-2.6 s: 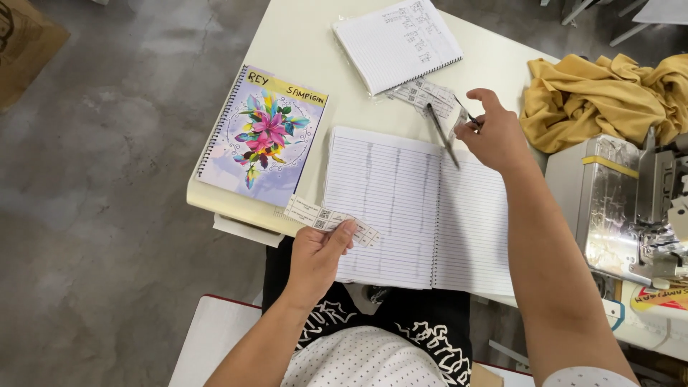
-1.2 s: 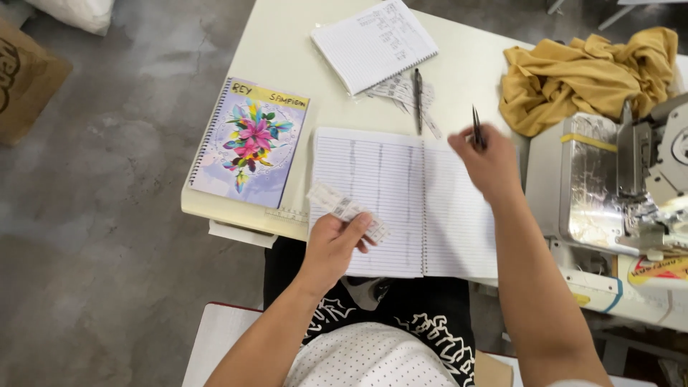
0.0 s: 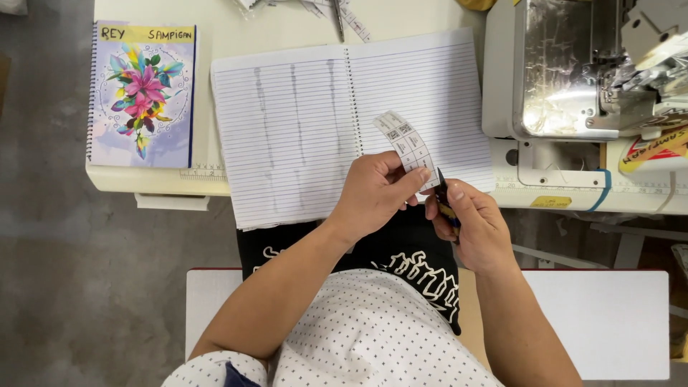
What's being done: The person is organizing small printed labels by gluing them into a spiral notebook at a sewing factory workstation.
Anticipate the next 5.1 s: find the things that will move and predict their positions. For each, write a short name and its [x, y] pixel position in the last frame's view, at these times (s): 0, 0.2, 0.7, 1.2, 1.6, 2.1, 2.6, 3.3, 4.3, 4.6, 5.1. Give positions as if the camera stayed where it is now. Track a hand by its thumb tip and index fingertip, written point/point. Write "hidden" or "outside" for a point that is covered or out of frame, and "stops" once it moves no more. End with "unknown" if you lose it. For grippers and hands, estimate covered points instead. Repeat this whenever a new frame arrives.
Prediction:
white printed label strip with QR codes: [409, 147] [405, 137] [404, 138] [404, 145] [407, 146] [408, 147] [417, 153] [416, 148] [427, 156] [429, 156] [421, 154]
black thread snips: [446, 201] [443, 198] [443, 197] [442, 198] [442, 195] [442, 192] [448, 193] [448, 190] [454, 188] [455, 188] [453, 175]
left hand: [425, 172]/[423, 183] [421, 172]/[422, 178] [417, 171]/[420, 180] [417, 172]/[416, 182] [419, 173]/[417, 186] [424, 172]/[422, 184] [430, 181]/[427, 191] [427, 186]/[429, 185] [429, 170]/[422, 195] [430, 171]/[420, 199] [421, 169]/[415, 193]
right hand: [455, 188]/[425, 191] [449, 183]/[421, 191] [452, 181]/[423, 189] [450, 182]/[423, 181] [452, 181]/[426, 179] [452, 181]/[427, 180] [456, 179]/[431, 176] [457, 181]/[437, 185] [464, 178]/[443, 184] [464, 175]/[442, 181] [463, 162]/[446, 172]

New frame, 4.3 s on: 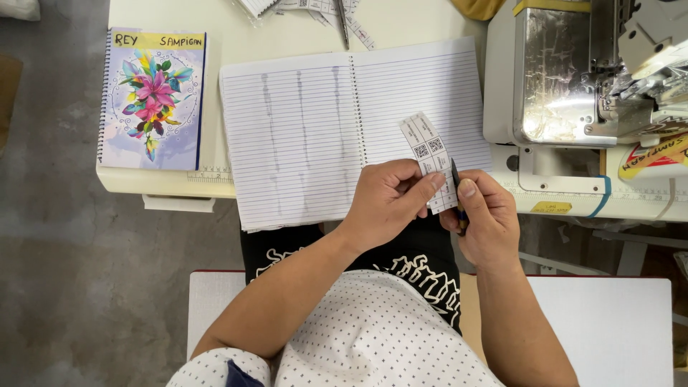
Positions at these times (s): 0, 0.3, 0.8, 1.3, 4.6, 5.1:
white printed label strip with QR codes: [432, 160] [434, 161] [425, 158] [386, 161] [269, 88] [264, 80]
black thread snips: [458, 192] [459, 192] [457, 179] [560, 177] [528, 86] hidden
left hand: [434, 175]/[427, 199] [435, 175]/[425, 202] [426, 173]/[419, 197] [393, 174]/[388, 196] [305, 117]/[280, 91] [275, 112]/[264, 85]
right hand: [468, 183]/[447, 188] [468, 180]/[446, 186] [467, 167]/[450, 177] [556, 177]/[558, 175] unknown

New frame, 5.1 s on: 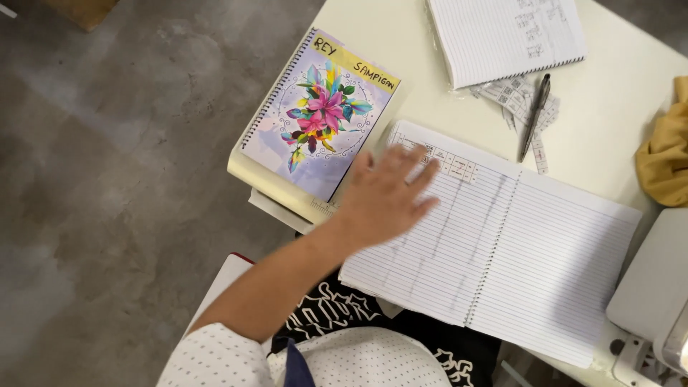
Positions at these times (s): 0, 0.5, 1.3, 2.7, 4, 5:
white printed label strip with QR codes: [439, 159] [437, 161] [437, 162] [415, 160] [438, 164] [438, 165]
white glue bottle with blue cap: hidden [580, 293] [590, 240] [496, 186] [471, 230] [486, 258]
left hand: [433, 195]/[432, 160] [426, 135]/[422, 126] [417, 144]/[407, 136] stops

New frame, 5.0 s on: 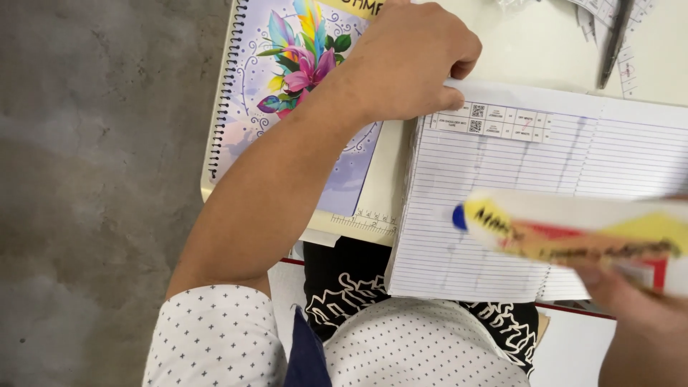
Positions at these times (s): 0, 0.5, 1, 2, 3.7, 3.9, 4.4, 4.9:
white glue bottle with blue cap: [575, 239] [529, 269] [596, 259] [601, 239] [601, 229] [646, 193] [651, 169] [635, 224]
right hand: [563, 223]/[591, 222] [536, 294]/[567, 236] [637, 271]/[613, 265] [604, 260]/[656, 207] [649, 256]/[648, 230] [654, 211]/[669, 171] [639, 188]/[672, 167] [624, 247]/[661, 213]

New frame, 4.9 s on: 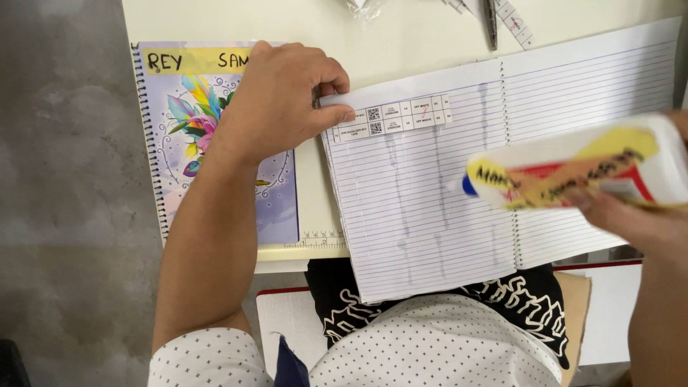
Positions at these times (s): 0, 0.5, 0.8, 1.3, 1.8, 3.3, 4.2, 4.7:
white printed label strip with QR codes: [389, 118] [383, 97] [383, 85] [366, 69] [353, 59] [340, 54] [335, 53] [327, 45]
white glue bottle with blue cap: [577, 170] [572, 206] [575, 169] [568, 174] [566, 50] [515, 119] [451, 72] [434, 72]
left hand: [351, 114]/[337, 103] [342, 102]/[334, 102] [342, 97]/[351, 75] [349, 106]/[346, 86] [337, 86]/[344, 63] [326, 74]/[338, 55] [322, 70]/[333, 44] [320, 66]/[327, 33]
right hand: [575, 196]/[598, 152] [572, 238]/[570, 210] [571, 200]/[585, 192] [565, 206]/[574, 186] [564, 68]/[587, 21] [524, 138]/[567, 67] [472, 89]/[521, 20] [456, 87]/[498, 19]

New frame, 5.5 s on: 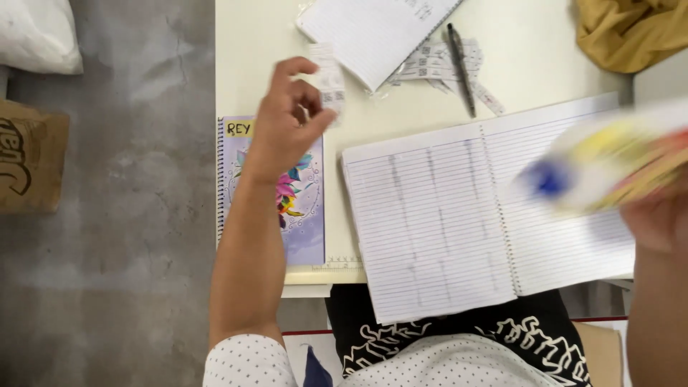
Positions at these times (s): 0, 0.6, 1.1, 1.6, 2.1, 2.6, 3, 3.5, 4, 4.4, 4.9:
white printed label strip with QR codes: [327, 82] [302, 148] [384, 248] [414, 220] [395, 163] stops
white glue bottle with blue cap: [613, 161] [625, 39] [555, 48] stops
left hand: [330, 112]/[315, 73] [298, 185]/[273, 148] [371, 277]/[396, 262] [392, 227]/[391, 207] [360, 167]/[356, 181] [360, 163]/[350, 177] [360, 165]/[351, 177] [340, 171]/[341, 159] [352, 193]/[360, 167] [339, 191]/[327, 168] [343, 195]/[331, 178]
right hand: outside/[677, 132] [557, 72]/[598, 41] [511, 217]/[545, 150] [450, 216]/[449, 211] [432, 156]/[443, 161] [427, 154]/[444, 159] [426, 155]/[444, 158] [452, 144]/[464, 134] [437, 179]/[431, 157] [501, 106]/[505, 98] [457, 85]/[462, 70]

